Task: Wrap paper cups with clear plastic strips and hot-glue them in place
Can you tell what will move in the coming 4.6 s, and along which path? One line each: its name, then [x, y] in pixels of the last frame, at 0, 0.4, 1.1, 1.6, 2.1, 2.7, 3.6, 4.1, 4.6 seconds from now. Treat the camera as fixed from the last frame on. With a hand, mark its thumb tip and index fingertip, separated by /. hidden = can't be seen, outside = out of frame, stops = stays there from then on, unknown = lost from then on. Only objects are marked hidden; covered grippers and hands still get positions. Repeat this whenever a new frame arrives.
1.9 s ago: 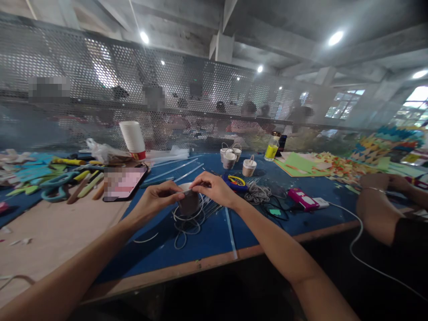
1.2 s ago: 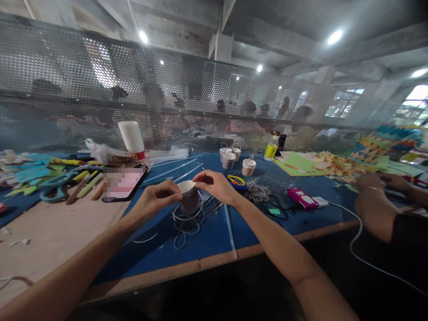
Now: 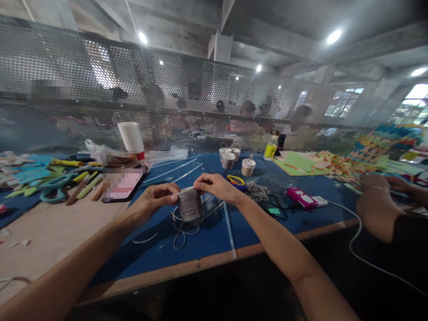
paper cup wrapped in grey cord: [189, 203] [189, 202] [188, 203] [190, 203] [191, 200] [190, 200] [185, 190] [169, 188] [158, 186]
clear plastic strip: [189, 201] [189, 200] [189, 200] [190, 199] [191, 198] [190, 199] [204, 185] [209, 170] [208, 178]
left hand: [178, 197]/[178, 200] [176, 196]/[178, 198] [180, 192]/[179, 197] [181, 192]/[181, 193] [182, 193]/[183, 192] [182, 195]/[184, 195] [183, 197]/[181, 190] [172, 192]/[172, 189] [162, 191]/[165, 186]
right hand: [193, 186]/[194, 189] [193, 184]/[195, 187] [192, 185]/[194, 188] [192, 186]/[193, 189] [192, 186]/[193, 188] [191, 186]/[192, 188] [201, 172]/[200, 174] [209, 159]/[205, 160] unknown

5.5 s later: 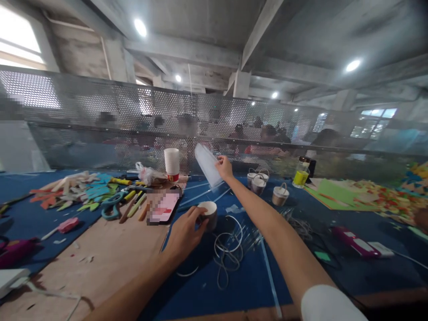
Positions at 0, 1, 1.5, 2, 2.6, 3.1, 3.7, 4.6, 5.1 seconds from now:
paper cup wrapped in grey cord: [209, 214] [264, 248] stops
clear plastic strip: [234, 210] [234, 210] [242, 230] [236, 228] [238, 229] [243, 232] [242, 213] [241, 206] [240, 201]
stack of translucent plastic strips: [209, 166] [234, 171] [202, 163] [207, 188] [212, 185] stops
left hand: [205, 219]/[207, 213] [256, 191]/[247, 186] [221, 181]/[217, 179] [221, 172]/[217, 170] [265, 230]/[263, 224] [269, 236]/[263, 221] [241, 247]/[231, 245] [225, 236]/[218, 228] [227, 217]/[217, 209]

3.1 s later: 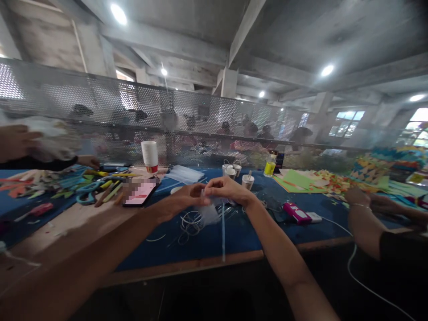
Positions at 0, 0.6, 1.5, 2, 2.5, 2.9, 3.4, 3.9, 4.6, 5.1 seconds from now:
clear plastic strip: [208, 210] [210, 196] [210, 191] [210, 187] [212, 192] [218, 202] [212, 194] [211, 195] [207, 192] [213, 180]
left hand: [210, 200]/[212, 192] [192, 211]/[187, 212] [183, 205]/[179, 202] [185, 191]/[179, 187] [201, 194]/[199, 193] [206, 197]/[205, 195] [203, 185]/[202, 183] [206, 179]/[204, 180] [195, 176]/[194, 176] [191, 175]/[191, 175]
right hand: [207, 191]/[206, 195] [233, 177]/[234, 182] [246, 168]/[250, 175] [247, 167]/[248, 173] [233, 178]/[234, 181] [227, 183]/[222, 179] [215, 187]/[210, 192] [213, 192]/[209, 192] [219, 193]/[212, 185] [246, 175]/[238, 172]

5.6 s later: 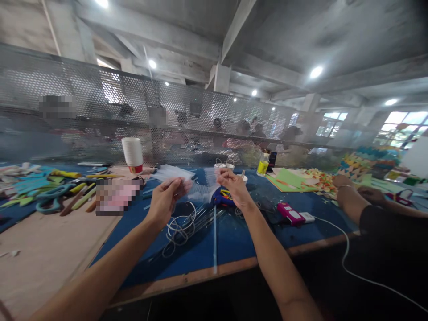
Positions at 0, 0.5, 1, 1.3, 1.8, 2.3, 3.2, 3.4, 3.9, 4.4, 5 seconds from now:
clear plastic strip: [203, 185] [196, 198] [198, 196] [198, 197] [203, 204] [204, 202] [209, 202] [209, 202] [208, 199] [198, 197] [197, 196]
left hand: [184, 179]/[184, 180] [198, 190]/[198, 191] [196, 196]/[202, 191] [203, 195]/[207, 188] [205, 195]/[209, 194] [205, 196]/[207, 195] [213, 208]/[211, 200] [211, 208]/[207, 186] [211, 211]/[212, 201] [206, 202]/[206, 193] [203, 196]/[206, 189]
right hand: [218, 179]/[220, 181] [198, 189]/[199, 191] [199, 189]/[201, 192] [199, 190]/[201, 194] [198, 189]/[200, 187] [202, 185]/[204, 188] [210, 178]/[213, 183] [213, 177]/[215, 182] [211, 178]/[213, 182] [201, 201]/[202, 199] [200, 207]/[201, 206]

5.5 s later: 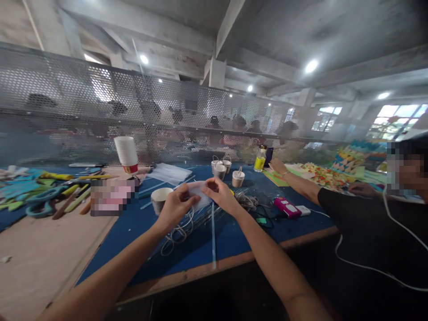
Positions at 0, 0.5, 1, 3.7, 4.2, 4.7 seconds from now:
clear plastic strip: [198, 193] [197, 191] [193, 188] hidden hidden [184, 182]
red and yellow scissors: [228, 192] [228, 192] [224, 191] [233, 193] [242, 182] [226, 183]
right hand: [201, 189]/[205, 185] [221, 175]/[219, 177] [224, 192]/[226, 193] [235, 196]/[234, 189] [234, 187]/[232, 183] [221, 196]/[215, 185]

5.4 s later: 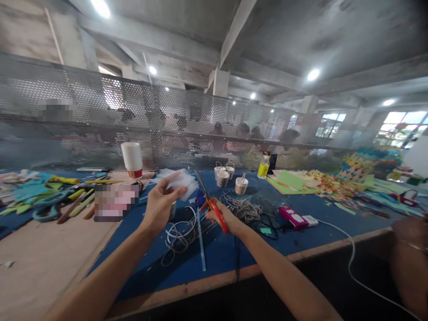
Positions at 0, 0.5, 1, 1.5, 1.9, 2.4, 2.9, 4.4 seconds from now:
clear plastic strip: [181, 184] [178, 181] [178, 180] [180, 184] [180, 184] [181, 184] [187, 188] [189, 191]
left hand: [187, 187]/[180, 172] [185, 186]/[175, 170] [186, 186]/[175, 168] [190, 190]/[178, 171] [190, 190]/[178, 171] [191, 190]/[178, 172] [196, 195]/[185, 178] [198, 198]/[187, 181]
right hand: [204, 214]/[202, 210] [201, 216]/[202, 213] [200, 218]/[203, 214] [198, 218]/[205, 219] [198, 218]/[208, 221] [201, 217]/[211, 222] [200, 217]/[209, 218] [203, 218]/[208, 219]

